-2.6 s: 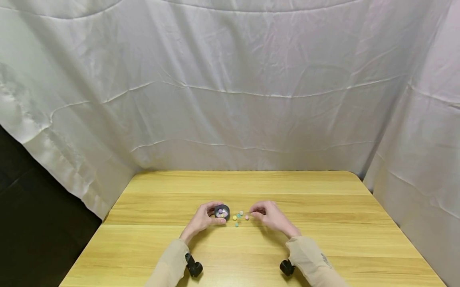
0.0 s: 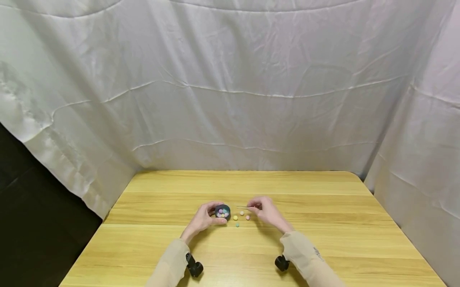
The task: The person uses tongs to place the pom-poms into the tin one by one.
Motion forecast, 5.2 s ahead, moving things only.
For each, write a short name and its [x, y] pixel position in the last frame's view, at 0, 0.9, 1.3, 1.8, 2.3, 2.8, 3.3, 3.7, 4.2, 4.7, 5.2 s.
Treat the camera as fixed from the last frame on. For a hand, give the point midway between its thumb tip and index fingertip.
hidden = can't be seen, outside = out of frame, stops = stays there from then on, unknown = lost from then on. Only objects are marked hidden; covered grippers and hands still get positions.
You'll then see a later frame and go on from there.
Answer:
small wooden tongs: [245, 207] [256, 214] [257, 215] [257, 216] [257, 216] [255, 215] [254, 213] [251, 213] [246, 211] [242, 210] [237, 209]
pink pom-pom: [248, 217] [248, 217] [248, 217] [248, 217] [248, 219] [247, 217] [245, 215] [242, 214] [237, 212] [232, 211] [228, 210]
right hand: [249, 208] [261, 215] [262, 216] [262, 217] [262, 217] [261, 216] [259, 215] [256, 214] [251, 212] [246, 211] [242, 209]

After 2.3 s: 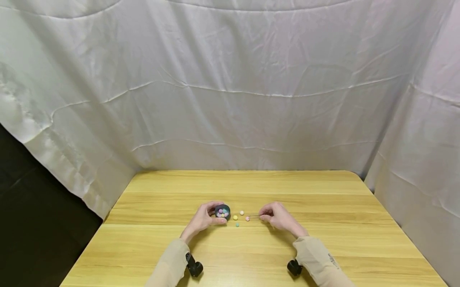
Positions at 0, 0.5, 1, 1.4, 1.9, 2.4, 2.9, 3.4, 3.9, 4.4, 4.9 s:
small wooden tongs: [257, 216] [255, 215] [253, 213] [251, 212] [246, 211] [241, 210] [236, 209] [234, 209] [232, 209] [233, 211] [239, 211]
pink pom-pom: [248, 218] [247, 217] [245, 215] [242, 214] [236, 212] [232, 210] [228, 209] [225, 210] [223, 211] hidden hidden
right hand: [261, 217] [261, 215] [259, 215] [256, 214] [251, 212] [246, 210] [242, 209] [239, 210] [238, 210] [237, 210] [243, 212]

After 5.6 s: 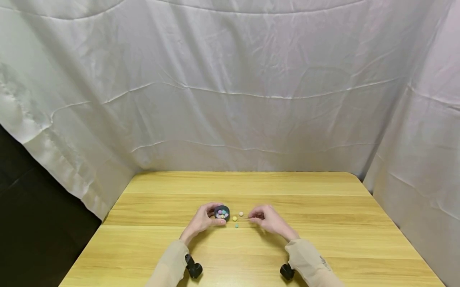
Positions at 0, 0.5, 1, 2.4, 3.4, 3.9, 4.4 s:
small wooden tongs: [247, 218] [246, 223] [245, 223] [244, 221] [238, 215] [236, 213] [234, 212]
small teal pom-pom: [237, 226] [237, 226] [237, 226] [236, 223] [231, 216] [228, 213] [226, 212]
right hand: [251, 219] [251, 224] [250, 224] [248, 221] [244, 215] [241, 213] [238, 212]

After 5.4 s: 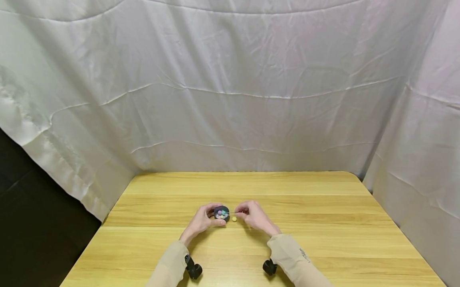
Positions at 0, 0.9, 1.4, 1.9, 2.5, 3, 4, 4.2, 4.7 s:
small wooden tongs: [232, 213] [249, 212] [248, 212] [248, 212] [248, 213] [248, 212] [247, 212] [246, 212] [242, 211]
right hand: [236, 214] [253, 213] [253, 213] [252, 213] [252, 214] [251, 214] [250, 213] [249, 213] [246, 211]

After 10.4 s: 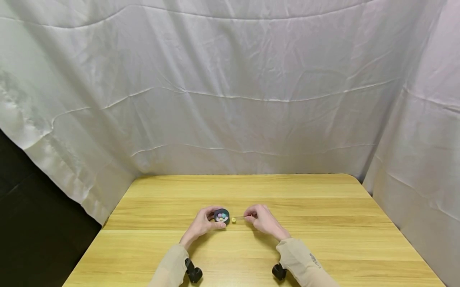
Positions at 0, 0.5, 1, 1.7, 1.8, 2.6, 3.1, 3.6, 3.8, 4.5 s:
small wooden tongs: [242, 217] [239, 215] [235, 213] [231, 211] [230, 211] [228, 212] [234, 211] [246, 211] [252, 211] [267, 211]
yellow pom-pom: [234, 219] [232, 218] [227, 215] [223, 214] [222, 214] [219, 218] stops
right hand: [246, 218] [244, 215] [240, 213] [235, 211] [234, 211] [232, 212] [238, 211] [250, 212] [256, 212] [271, 213]

